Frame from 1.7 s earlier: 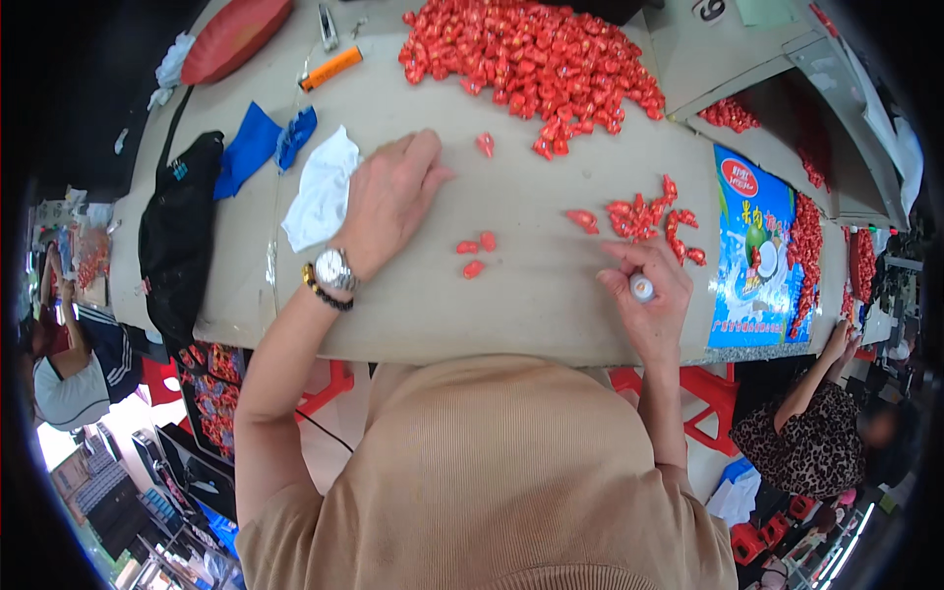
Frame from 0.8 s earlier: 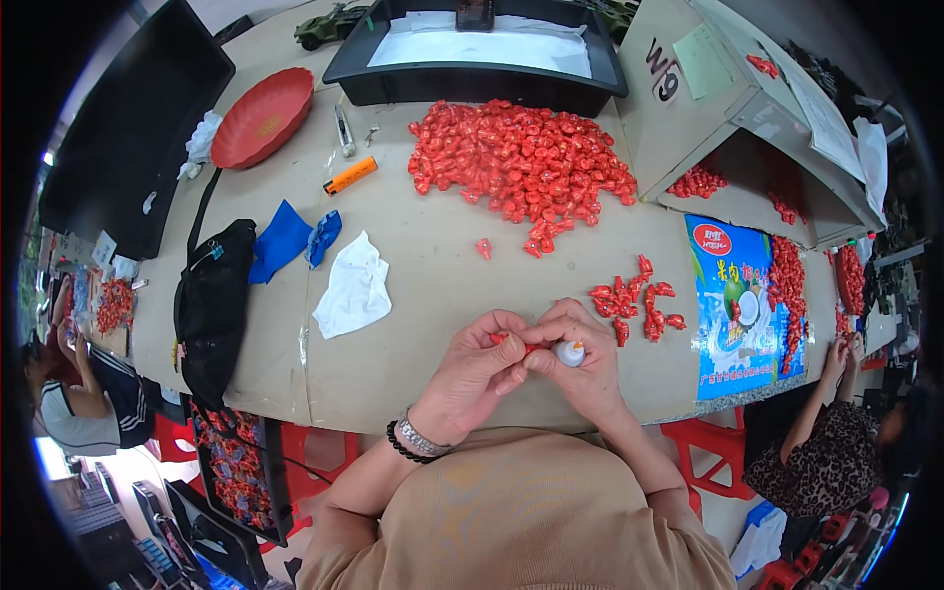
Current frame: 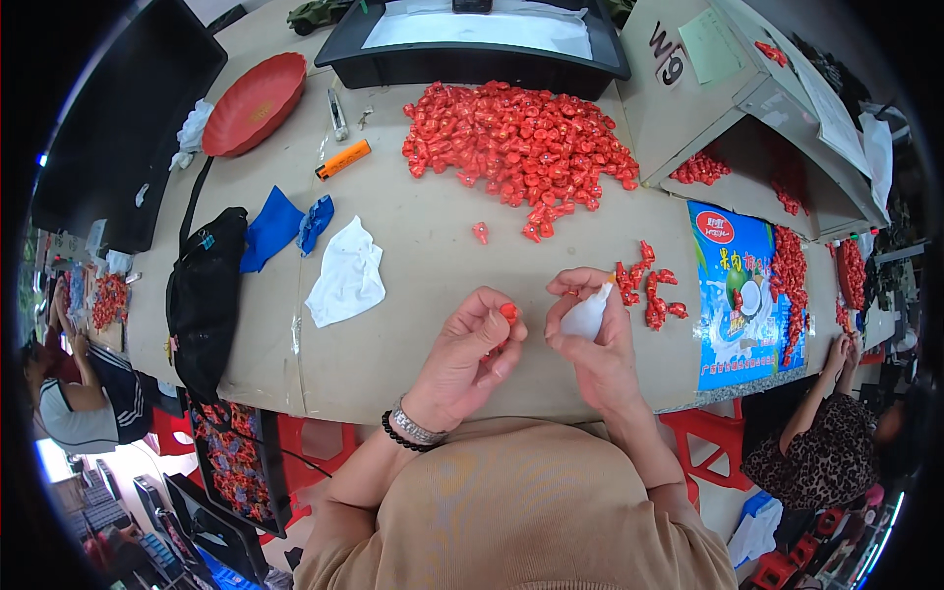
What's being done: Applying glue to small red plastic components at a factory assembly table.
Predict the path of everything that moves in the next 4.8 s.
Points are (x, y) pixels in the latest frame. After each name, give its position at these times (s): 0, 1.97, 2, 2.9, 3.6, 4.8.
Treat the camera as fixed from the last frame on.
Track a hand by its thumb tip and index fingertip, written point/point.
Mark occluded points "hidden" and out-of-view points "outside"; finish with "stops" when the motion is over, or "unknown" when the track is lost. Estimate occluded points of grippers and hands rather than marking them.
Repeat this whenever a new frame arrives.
small white glue bottle with orange nozzle: (586, 314) (587, 341) (587, 341) (590, 339) (595, 339) (595, 327)
right hand: (554, 332)/(564, 283) (587, 355)/(603, 334) (585, 354)/(602, 334) (587, 352)/(605, 332) (593, 352)/(611, 335) (599, 334)/(614, 318)

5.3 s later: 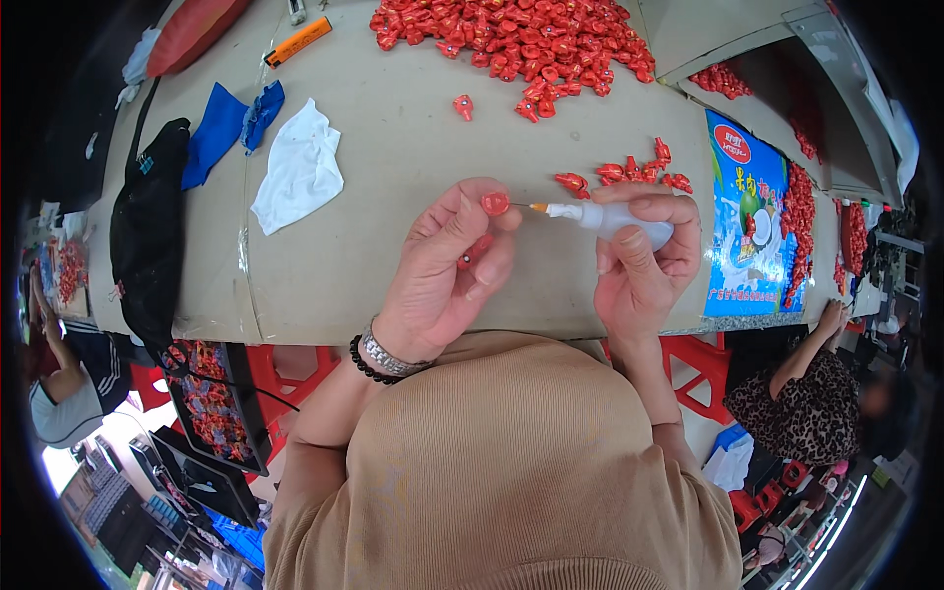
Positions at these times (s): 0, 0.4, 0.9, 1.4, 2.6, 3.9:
small white glue bottle with orange nozzle: (617, 221) (615, 221) (611, 223) (613, 221) hidden (491, 211)
red plastic cone-shaped component: (496, 204) (494, 208) (505, 215) (504, 211) (497, 205) (316, 174)
red plastic cone-shaped component: hidden (478, 247) (485, 251) (484, 247) hidden (329, 223)
left hand: (467, 196)/(496, 201) (456, 192)/(499, 205) (472, 201)/(509, 209) (471, 198)/(508, 210) (466, 197)/(500, 202) (284, 188)/(322, 169)

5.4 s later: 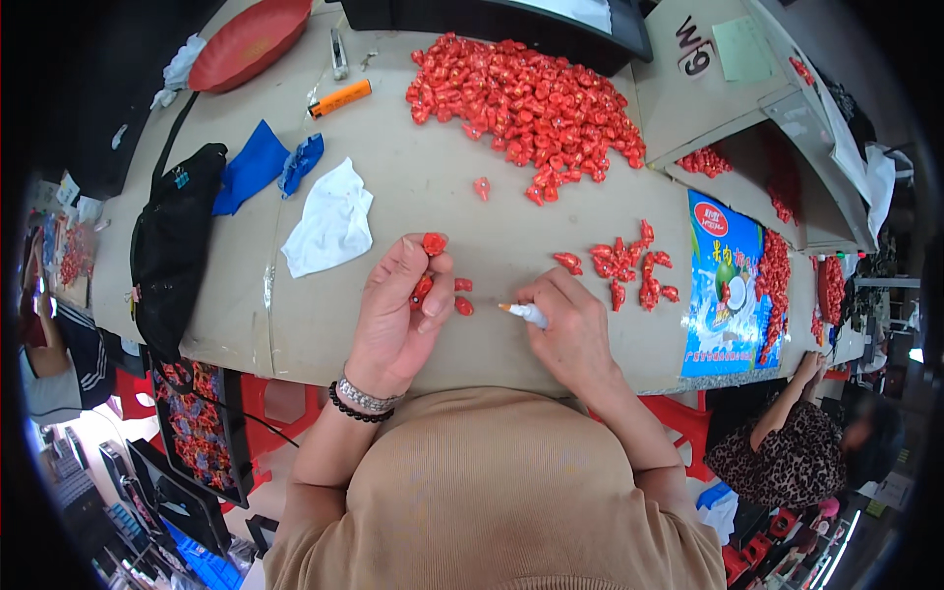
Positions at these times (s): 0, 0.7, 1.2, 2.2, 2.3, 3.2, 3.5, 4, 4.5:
small white glue bottle with orange nozzle: (529, 314) (552, 294) (590, 286) (586, 309) (589, 309) (581, 316) (582, 328) (577, 339) (571, 340)
red plastic cone-shaped component: (434, 243) (456, 252) (512, 292) (523, 301) (525, 301) (512, 285) (520, 301) (520, 308) (521, 300)
red plastic cone-shaped component: (423, 285) (439, 296) hidden hidden hidden hidden hidden hidden hidden
small red plastic cap piece: hidden (530, 289) (532, 287) (538, 303) (540, 301) (530, 292) (534, 304) stops
left hand: (407, 245)/(439, 239) (433, 251)/(459, 254) (496, 287)/(508, 291) (516, 305)/(516, 303) (519, 304)/(519, 301) (510, 293)/(507, 276) (513, 307)/(512, 295) (517, 315)/(514, 304) (511, 306)/(514, 297)
right hand: (541, 309)/(530, 297) (544, 291)/(538, 281) (537, 288)/(541, 277) (529, 309)/(539, 293) (533, 306)/(541, 288) (526, 303)/(543, 287) (529, 315)/(543, 300) (529, 320)/(545, 309) (538, 313)/(544, 303)

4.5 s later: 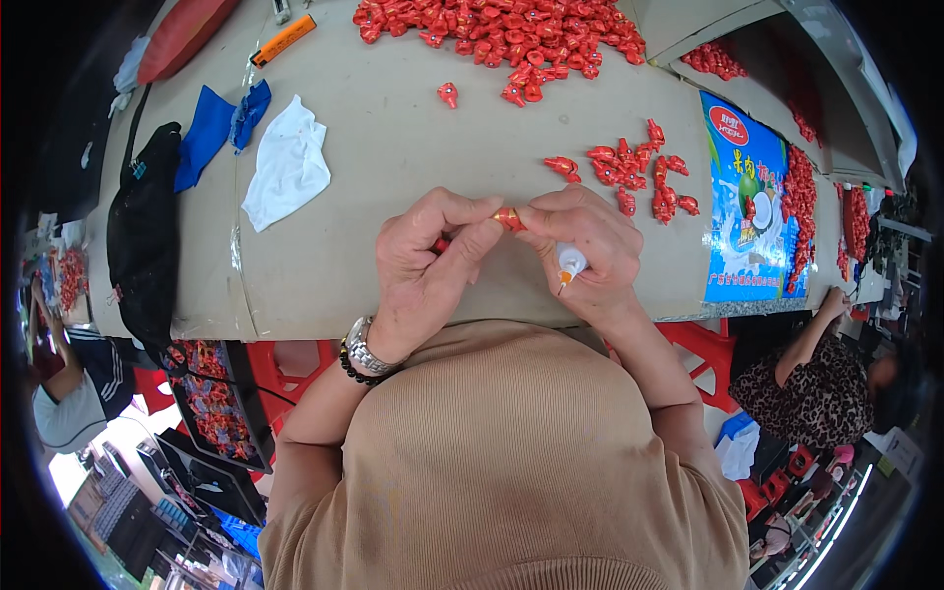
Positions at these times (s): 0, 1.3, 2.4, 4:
small white glue bottle with orange nozzle: (569, 261) (571, 279) (621, 222) (576, 225)
red plastic cone-shaped component: (503, 217) (512, 228) (575, 199) hidden
small red plastic cap piece: (516, 221) (520, 230) (591, 199) hidden
left hand: (492, 225)/(494, 213) (495, 228)/(500, 225) (477, 217)/(497, 181) (429, 182)/(478, 195)
right hand: (528, 231)/(530, 218) (529, 233)/(534, 225) (611, 214)/(612, 198) (563, 238)/(583, 219)

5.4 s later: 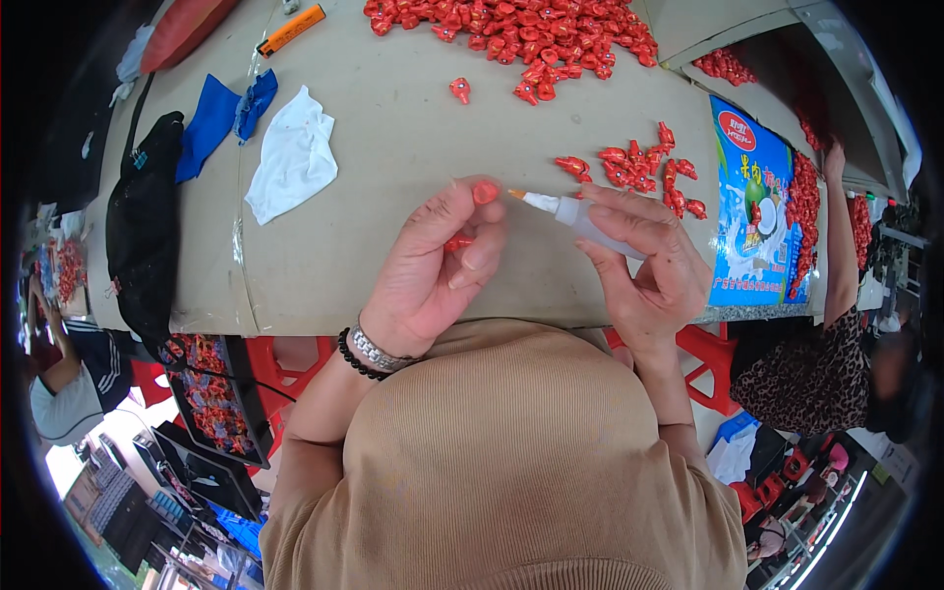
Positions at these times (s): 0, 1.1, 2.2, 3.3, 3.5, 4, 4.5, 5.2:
left hand: (447, 179)/(490, 191) (459, 191)/(470, 173) (459, 194)/(474, 184) (460, 194)/(470, 180) (471, 201)/(478, 184) (470, 205)/(478, 189) (466, 200)/(474, 184) (461, 201)/(466, 182)
right hand: (590, 233)/(600, 215) (588, 237)/(603, 216) (586, 234)/(602, 216) (580, 241)/(602, 213) (576, 242)/(598, 215) (578, 240)/(599, 213) (581, 239)/(600, 214) (571, 249)/(593, 225)

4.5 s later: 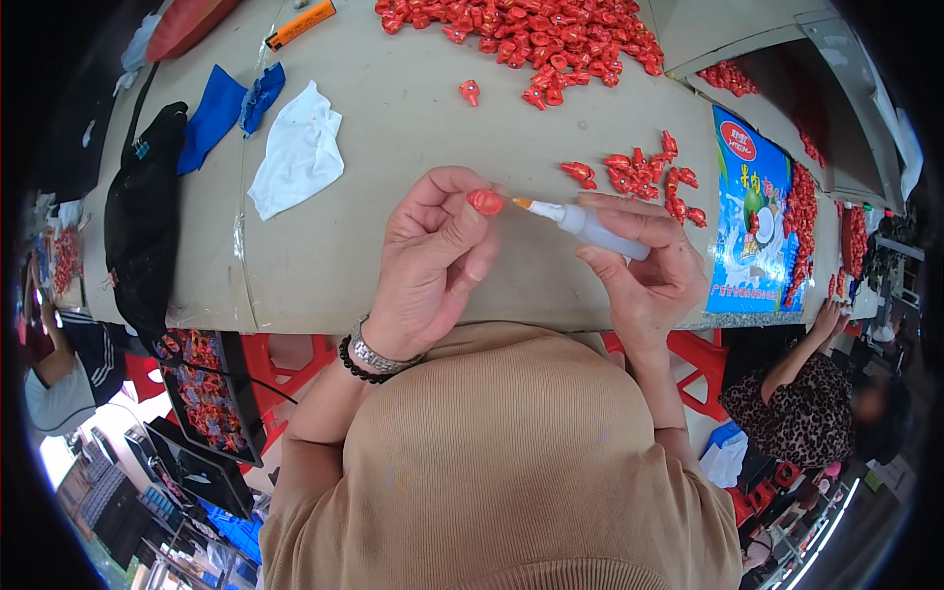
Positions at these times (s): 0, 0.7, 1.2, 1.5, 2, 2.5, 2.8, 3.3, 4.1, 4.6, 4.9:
small white glue bottle with orange nozzle: (596, 227) (588, 240) (609, 201) (542, 192) (494, 194) (596, 218) (591, 226) (590, 216) (593, 226) (587, 222) (593, 229)
red plastic cone-shaped component: (485, 202) (482, 198) (422, 168) (309, 149) (333, 159) (484, 202) (494, 214) (499, 224) (507, 227) (508, 208) (513, 213)
small red plastic cap piece: hidden hidden (454, 203) (454, 203) (483, 205) (523, 209) (516, 218) (519, 225) (523, 227) (524, 211) (530, 219)
left hand: (475, 202)/(483, 186) (470, 203)/(475, 184) (404, 174)/(417, 156) (294, 158)/(313, 142) (317, 165)/(338, 150) (472, 204)/(485, 189) (491, 218)/(494, 203) (500, 231)/(496, 217) (513, 236)/(508, 222) (486, 199)/(502, 208) (502, 221)/(506, 214)
right hand: (585, 245)/(605, 220) (576, 254)/(598, 231) (579, 222)/(601, 189) (501, 207)/(509, 189) (488, 201)/(478, 187) (548, 208)/(546, 196) (549, 209)/(543, 202) (529, 227)/(536, 211) (525, 233)/(541, 214) (524, 224)/(531, 199) (528, 233)/(538, 210)

